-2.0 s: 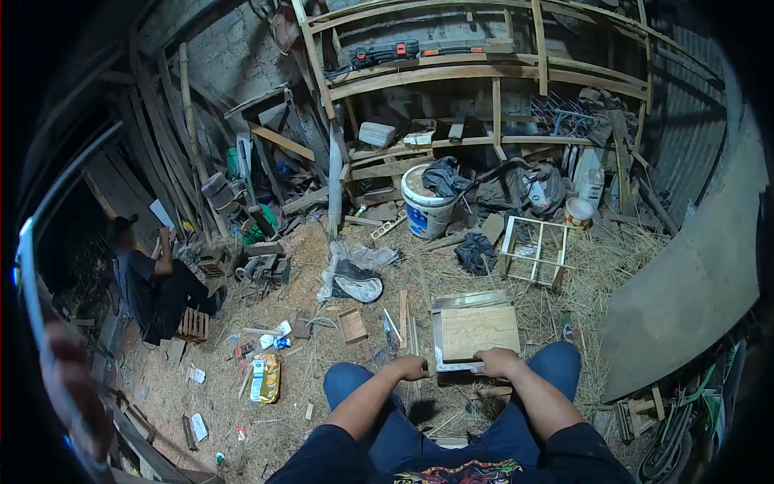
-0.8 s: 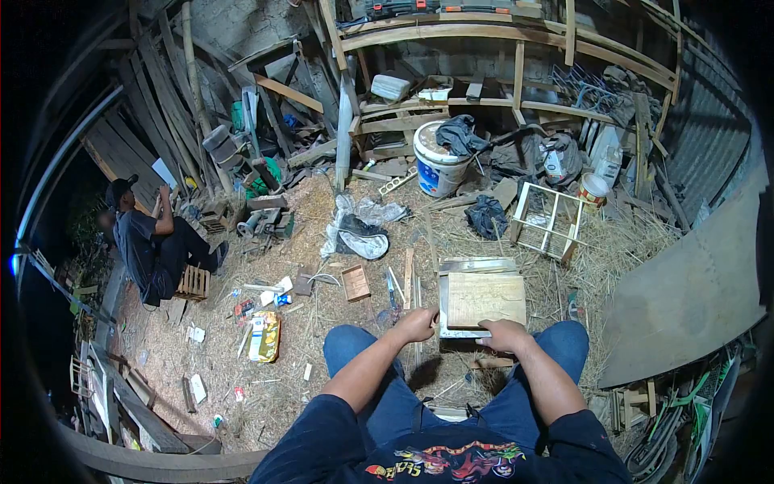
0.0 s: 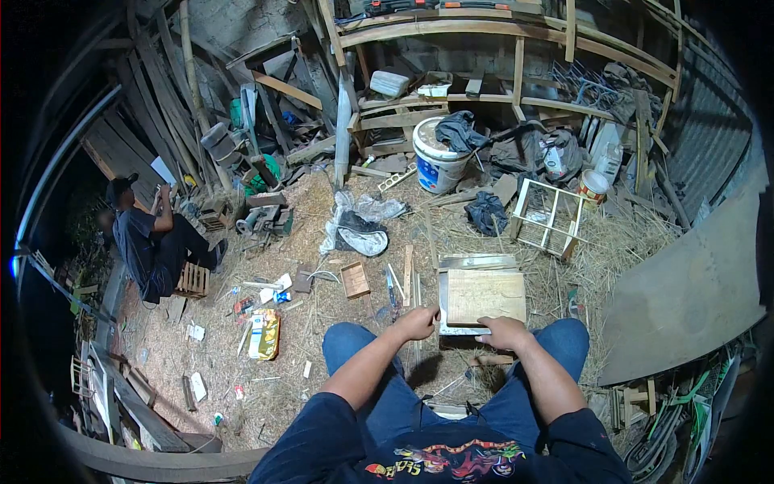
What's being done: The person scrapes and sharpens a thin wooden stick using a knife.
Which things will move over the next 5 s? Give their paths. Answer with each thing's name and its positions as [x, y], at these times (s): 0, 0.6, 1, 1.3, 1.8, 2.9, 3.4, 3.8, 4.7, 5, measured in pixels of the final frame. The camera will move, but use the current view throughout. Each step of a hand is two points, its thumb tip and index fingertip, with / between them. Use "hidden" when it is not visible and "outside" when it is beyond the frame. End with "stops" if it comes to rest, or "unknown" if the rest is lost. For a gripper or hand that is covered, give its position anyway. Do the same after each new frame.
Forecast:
black-handled knife: [391, 287] [391, 287] [391, 287] [391, 287] [391, 287] [391, 288] [389, 303] [395, 274] [518, 250] [515, 241]
left hand: [433, 325]/[436, 315] [439, 302]/[425, 304] [409, 260]/[398, 267] [392, 278]/[387, 284] [382, 284]/[379, 285] [381, 292]/[388, 299] [383, 293]/[390, 299] [391, 280]/[392, 289] [456, 255]/[442, 257] [445, 262]/[437, 263]
right hand: [480, 340]/[481, 322] [461, 324]/[461, 302] [432, 311]/[432, 293] [413, 299]/[412, 284] [395, 291]/[394, 279] [391, 302]/[392, 300] [390, 302]/[392, 299] [396, 279]/[398, 283] [524, 265]/[526, 270] [516, 258]/[518, 261]

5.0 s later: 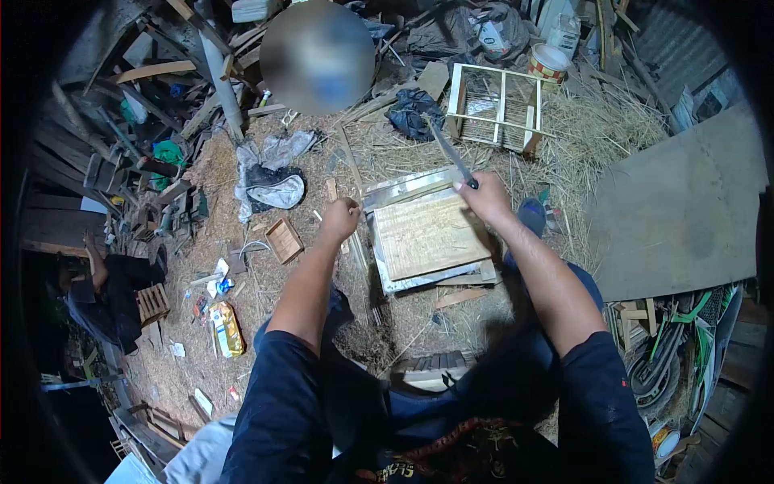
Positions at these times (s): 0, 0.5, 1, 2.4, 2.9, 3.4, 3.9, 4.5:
black-handled knife: [452, 154] [442, 156] [459, 153] [428, 139] [412, 140] [434, 112] [439, 116] [448, 113]
thin wooden stick: hidden [384, 186] [372, 178] [399, 213] [385, 203] [358, 169] [406, 184] [405, 180]
left hand: [361, 207]/[353, 209] [362, 198]/[356, 193] [356, 193]/[356, 199] [388, 232]/[395, 242] [375, 220]/[392, 224] [351, 206]/[372, 209] [386, 212]/[403, 218] [373, 220]/[371, 209]
right hand: [456, 185]/[460, 187] [450, 183]/[459, 174] [458, 178]/[466, 180] [408, 168]/[417, 181] [394, 170]/[396, 183] [421, 137]/[427, 139] [418, 142]/[414, 153] [428, 135]/[424, 148]

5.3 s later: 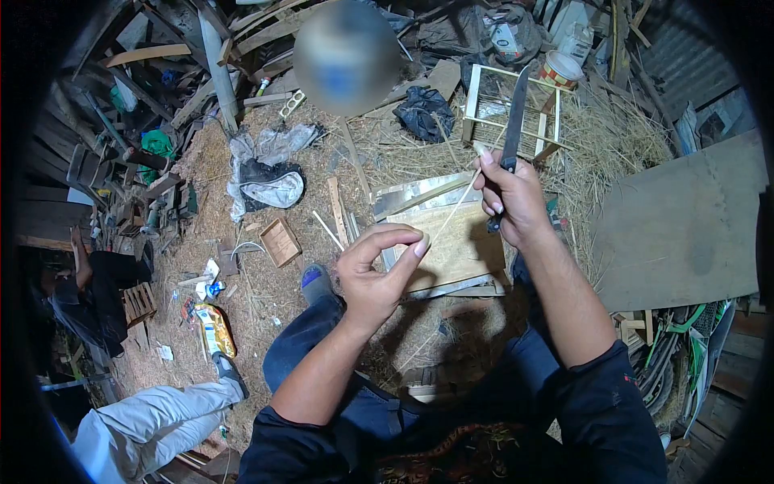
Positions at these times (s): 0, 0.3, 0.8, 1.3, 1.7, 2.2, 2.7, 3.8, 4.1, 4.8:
black-handled knife: [513, 133] [506, 140] [503, 142] [484, 135] [459, 162] [446, 184] [336, 281] [319, 401] [322, 399] [321, 407]
thin wooden stick: [455, 211] [450, 221] [453, 221] [433, 199] [421, 199] [418, 249] [348, 333] [310, 378] [311, 376] [317, 370]
left hand: [418, 246]/[416, 237] [418, 239]/[423, 227] [438, 246]/[448, 240] [420, 233]/[436, 229] [411, 227]/[428, 222] [409, 252]/[429, 249] [331, 397]/[347, 380] [314, 408]/[321, 409] [318, 411]/[319, 416] [323, 409]/[323, 412]
right hand: [484, 153]/[476, 166] [477, 159]/[471, 172] [469, 164]/[469, 181] [470, 168]/[463, 168] [448, 204]/[451, 187] [437, 218]/[434, 194] [348, 326]/[344, 299] [354, 408]/[331, 403] [358, 409]/[336, 401] [358, 411]/[333, 407]

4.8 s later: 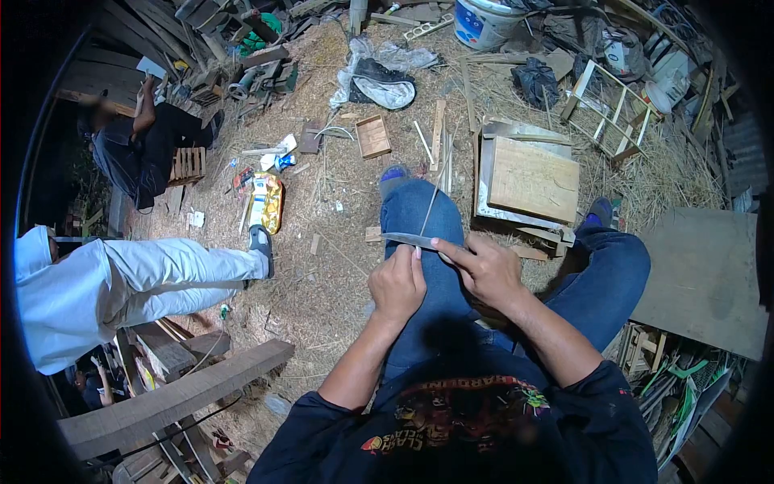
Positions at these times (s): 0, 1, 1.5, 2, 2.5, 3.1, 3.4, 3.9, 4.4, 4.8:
black-handled knife: [421, 242] [419, 238] [420, 234] [430, 221] [434, 209] [427, 229] [428, 220] [427, 227] [423, 234] [427, 222]
left hand: [416, 251]/[411, 257] [417, 251]/[414, 259] [420, 252]/[415, 259] [418, 252]/[416, 260] [416, 256]/[413, 262] [410, 263]/[402, 274] [417, 251]/[407, 261] [414, 250]/[405, 263] stops
right hand: [456, 259]/[437, 243] [457, 252]/[440, 236] [458, 249]/[441, 234] [464, 243]/[449, 227] [468, 230]/[453, 215] [462, 247]/[445, 231] [467, 238]/[451, 221] [461, 246]/[443, 230] [458, 248]/[443, 235] [459, 238]/[445, 224]

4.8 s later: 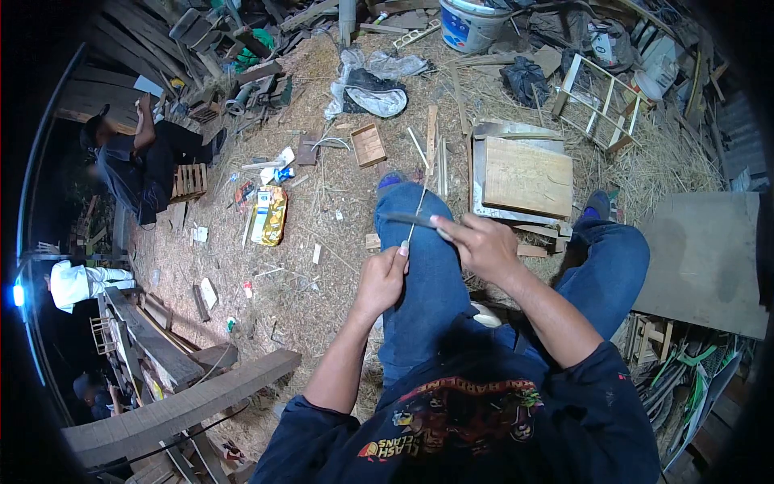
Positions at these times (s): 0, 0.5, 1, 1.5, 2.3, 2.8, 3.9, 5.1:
black-handled knife: [418, 221] [413, 225] [414, 223] [423, 208] [419, 210] [429, 210] [411, 240] [418, 219]
thin wooden stick: [421, 202] [421, 201] [419, 204] [416, 211] stops
left hand: [403, 247]/[402, 267] [403, 244]/[400, 268] [402, 247]/[400, 274] [396, 249]/[392, 275] [391, 253]/[388, 279] [389, 258]/[389, 285] [397, 258]/[396, 281] [396, 261]/[397, 287]
right hand: [450, 235]/[435, 222] [446, 238]/[430, 227] [450, 238]/[433, 224] [451, 223]/[437, 209] [454, 218]/[434, 208] [465, 226]/[448, 210] [444, 250]/[429, 239] [450, 239]/[434, 226]

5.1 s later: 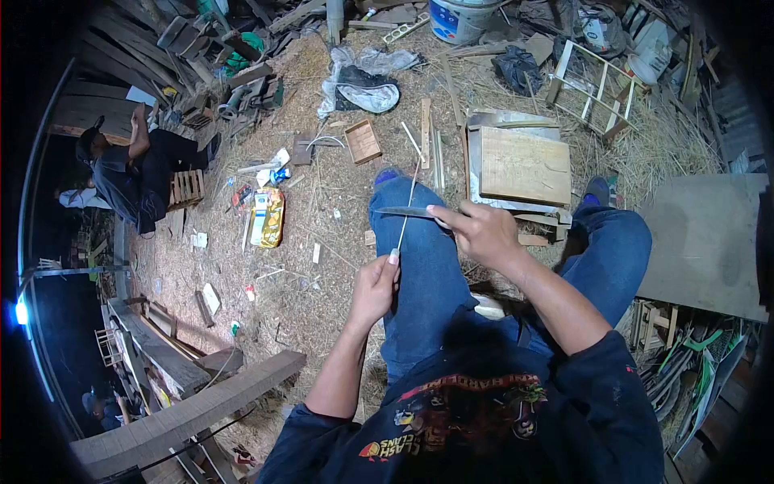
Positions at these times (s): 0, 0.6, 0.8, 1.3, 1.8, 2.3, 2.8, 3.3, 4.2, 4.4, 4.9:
black-handled knife: [414, 213] [407, 218] [407, 219] [416, 213] [415, 222] [406, 231] [411, 209] [403, 232] [410, 218] [411, 219] [416, 208]
thin wooden stick: [409, 208] [409, 208] [408, 209] [406, 220] [405, 232] stops
left hand: [394, 257]/[395, 282] [394, 260]/[390, 287] [392, 263]/[389, 288] [392, 276]/[397, 297] [408, 237]/[410, 258] [403, 234]/[407, 254] [405, 239]/[407, 259] stops

